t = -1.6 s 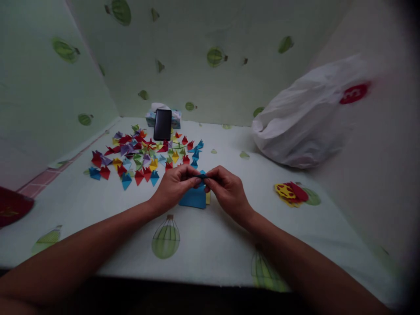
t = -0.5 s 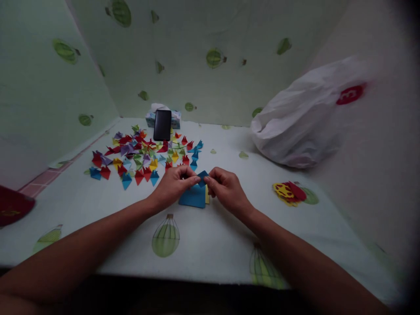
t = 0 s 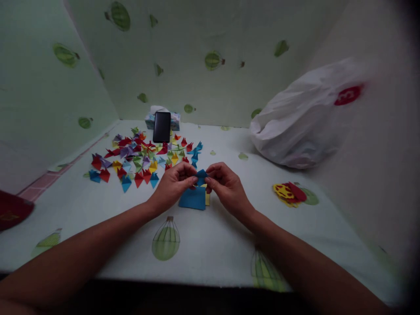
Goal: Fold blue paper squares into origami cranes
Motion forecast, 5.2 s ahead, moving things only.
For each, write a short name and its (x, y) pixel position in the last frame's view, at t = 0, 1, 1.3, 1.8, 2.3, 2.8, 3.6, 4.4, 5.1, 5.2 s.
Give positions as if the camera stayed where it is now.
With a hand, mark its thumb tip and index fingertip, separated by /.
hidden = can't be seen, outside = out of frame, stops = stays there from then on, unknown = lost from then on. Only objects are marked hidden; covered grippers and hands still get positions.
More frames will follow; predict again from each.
partly folded blue origami paper: (201, 177) (202, 183) (202, 186) (201, 189) (199, 186) (199, 186) stops
left hand: (201, 179)/(195, 174) (203, 181)/(197, 181) (205, 185)/(199, 184) (204, 185)/(200, 186) (203, 181)/(201, 182) stops
right hand: (205, 179)/(208, 175) (205, 176)/(207, 178) (204, 181)/(205, 184) (205, 181)/(203, 185) (206, 181)/(198, 183) (208, 180)/(200, 183) (202, 182)/(203, 179) (204, 182)/(203, 180) (207, 182)/(203, 185) (207, 181)/(203, 184)

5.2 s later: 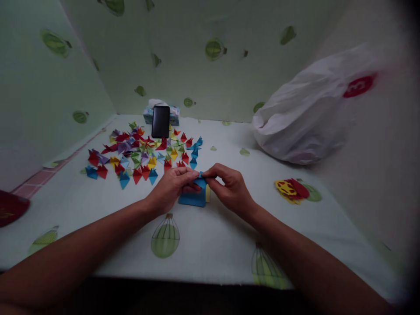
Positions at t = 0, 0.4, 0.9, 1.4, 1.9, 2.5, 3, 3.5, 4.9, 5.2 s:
left hand: (203, 174)/(199, 178) (203, 176)/(199, 177) (204, 179)/(200, 178) (205, 181)/(200, 180) (206, 184)/(201, 182) (204, 177)/(198, 179) (202, 174)/(196, 175) (204, 179)/(197, 176) (205, 183)/(199, 179) (204, 175)/(200, 180)

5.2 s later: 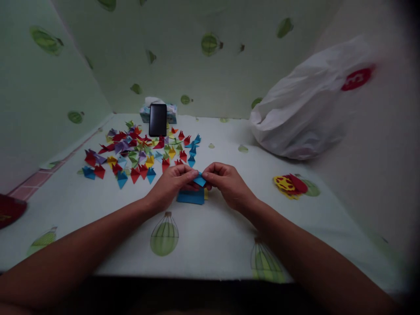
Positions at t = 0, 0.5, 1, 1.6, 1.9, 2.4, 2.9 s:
right hand: (200, 174)/(206, 177) (200, 175)/(206, 178) (200, 176)/(205, 178) (200, 175)/(205, 179) (207, 165)/(211, 169) (202, 174)/(207, 177) (200, 178)/(200, 175)

